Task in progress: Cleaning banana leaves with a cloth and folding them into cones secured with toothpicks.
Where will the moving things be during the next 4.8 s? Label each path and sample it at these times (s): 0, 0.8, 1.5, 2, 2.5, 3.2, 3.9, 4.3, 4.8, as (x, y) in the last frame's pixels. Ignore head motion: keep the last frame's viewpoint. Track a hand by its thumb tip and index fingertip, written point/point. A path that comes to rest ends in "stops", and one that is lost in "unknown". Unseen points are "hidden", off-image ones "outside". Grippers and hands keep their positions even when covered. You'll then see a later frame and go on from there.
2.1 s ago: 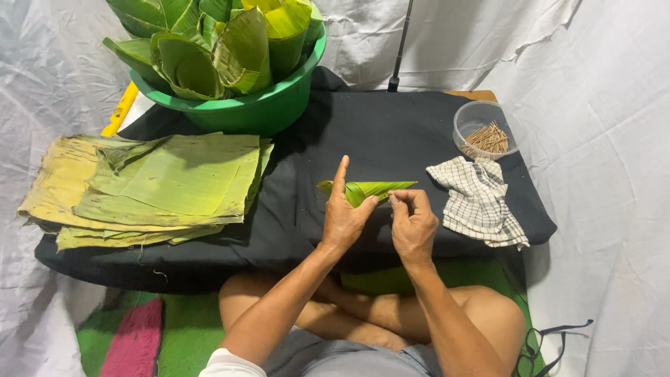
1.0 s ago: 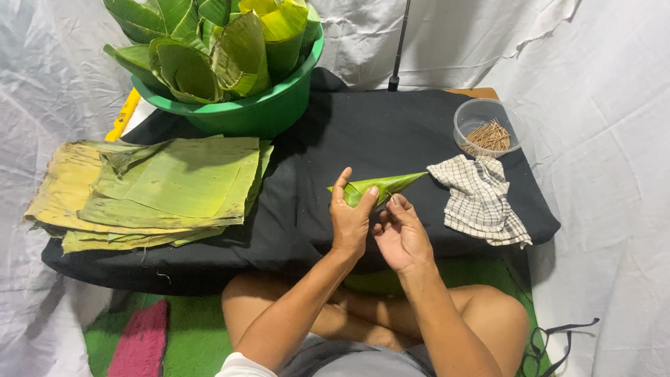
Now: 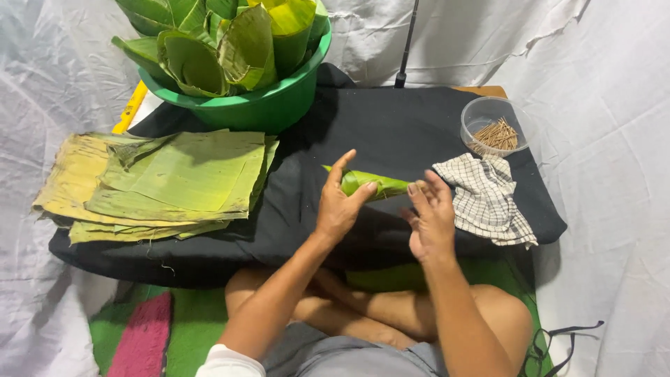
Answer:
rolled banana leaf cone: (371, 185) (376, 170) (391, 197) (391, 212) (372, 208) (386, 176) (242, 24) (216, 18) (252, 44)
left hand: (374, 188)/(350, 151) (402, 203)/(368, 159) (384, 207)/(377, 173) (376, 209)/(389, 207) (372, 214)/(369, 186) (376, 207)/(361, 173) (237, 66)/(214, 19) (196, 68)/(190, 13) (181, 99)/(156, 102)
right hand: (409, 184)/(426, 173) (399, 207)/(401, 198) (391, 209)/(396, 192) (393, 221)/(399, 197) (385, 213)/(391, 197) (375, 209)/(383, 192) (245, 67)/(253, 49) (224, 69)/(218, 57) (326, 59)/(339, 54)

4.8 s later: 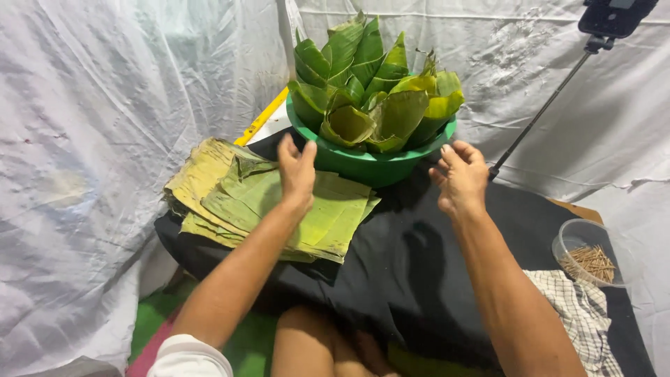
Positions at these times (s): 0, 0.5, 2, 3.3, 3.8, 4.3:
small green banana leaf piece: (312, 215) (312, 215) (312, 215) (312, 215) (312, 215) (299, 198)
left hand: (314, 142)/(288, 137) (336, 134)/(308, 133) (305, 138)/(294, 132) (309, 126)/(298, 123) (282, 141)/(276, 129) (257, 192)/(249, 172)
right hand: (446, 145)/(457, 142) (424, 151)/(439, 147) (402, 155)/(412, 161) (412, 150)/(410, 149) (377, 198)/(379, 192) (347, 214)/(359, 203)

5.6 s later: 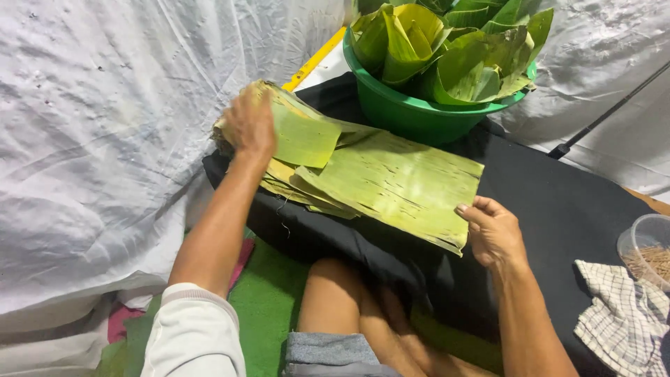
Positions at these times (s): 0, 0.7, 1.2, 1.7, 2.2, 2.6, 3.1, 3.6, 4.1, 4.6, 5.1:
large green banana leaf sheet: (396, 186) (393, 203) (437, 220) (524, 284) (528, 286) (527, 291) (548, 295) (541, 287) (556, 297) (536, 288) (547, 292)
small green banana leaf piece: (296, 134) (259, 135) stops
white checkered cloth: (626, 317) (626, 317) (626, 317) (644, 339) outside (666, 348) (529, 276) (644, 318) (573, 296) (634, 327) (634, 322)
left hand: (263, 111)/(265, 97) (334, 142)/(312, 118) (354, 175)/(351, 139) (425, 227)/(450, 196) (434, 215)/(459, 204) (449, 229)/(446, 224) (465, 213)/(457, 200) (442, 210)/(436, 197) (459, 214)/(454, 198) stops
right hand: (461, 205)/(471, 199) (448, 224)/(456, 217) (503, 251)/(513, 243) (603, 319)/(624, 312) outside (627, 339)/(652, 321) (453, 258)/(467, 238) (454, 259)/(466, 240) (472, 263)/(485, 246) (531, 290)/(556, 280) (496, 281)/(516, 266)

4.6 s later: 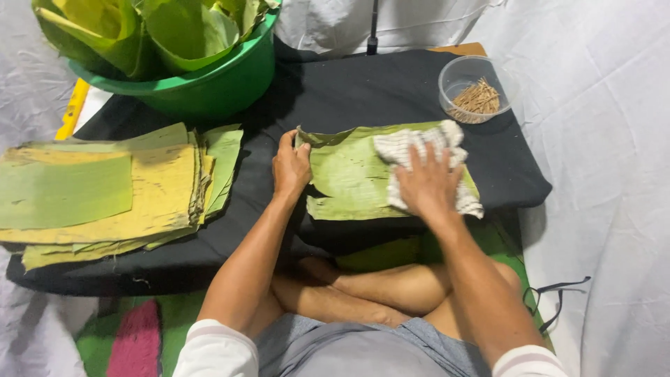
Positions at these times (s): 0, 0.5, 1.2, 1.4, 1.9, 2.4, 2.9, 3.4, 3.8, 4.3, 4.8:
large green banana leaf sheet: (382, 173) (391, 171) (379, 168) (370, 165) (343, 130) (351, 150) (356, 151) (362, 159) (369, 156) (385, 148) (375, 151)
white checkered cloth: (427, 165) (401, 168) (483, 166) (490, 189) (490, 189) (490, 189) (463, 166) (364, 159) (377, 143) (341, 141) (370, 157)
left hand: (307, 146)/(298, 132) (307, 146)/(297, 132) (296, 138)/(295, 123) (291, 131)/(293, 113) (251, 106)/(259, 91) (275, 189)/(283, 186) (319, 189)/(319, 167) (333, 189)/(326, 167) (319, 190)/(307, 164) (311, 193)/(305, 165) (315, 188)/(304, 161)
right hand: (399, 171)/(414, 150) (366, 184)/(377, 160) (472, 169)/(480, 145) (433, 156)/(442, 111) (423, 94)/(415, 87) (423, 168)/(417, 167) (474, 169)/(472, 156) (384, 155)/(378, 140) (346, 153)/(355, 133) (315, 162)/(318, 143) (341, 181)/(341, 157)

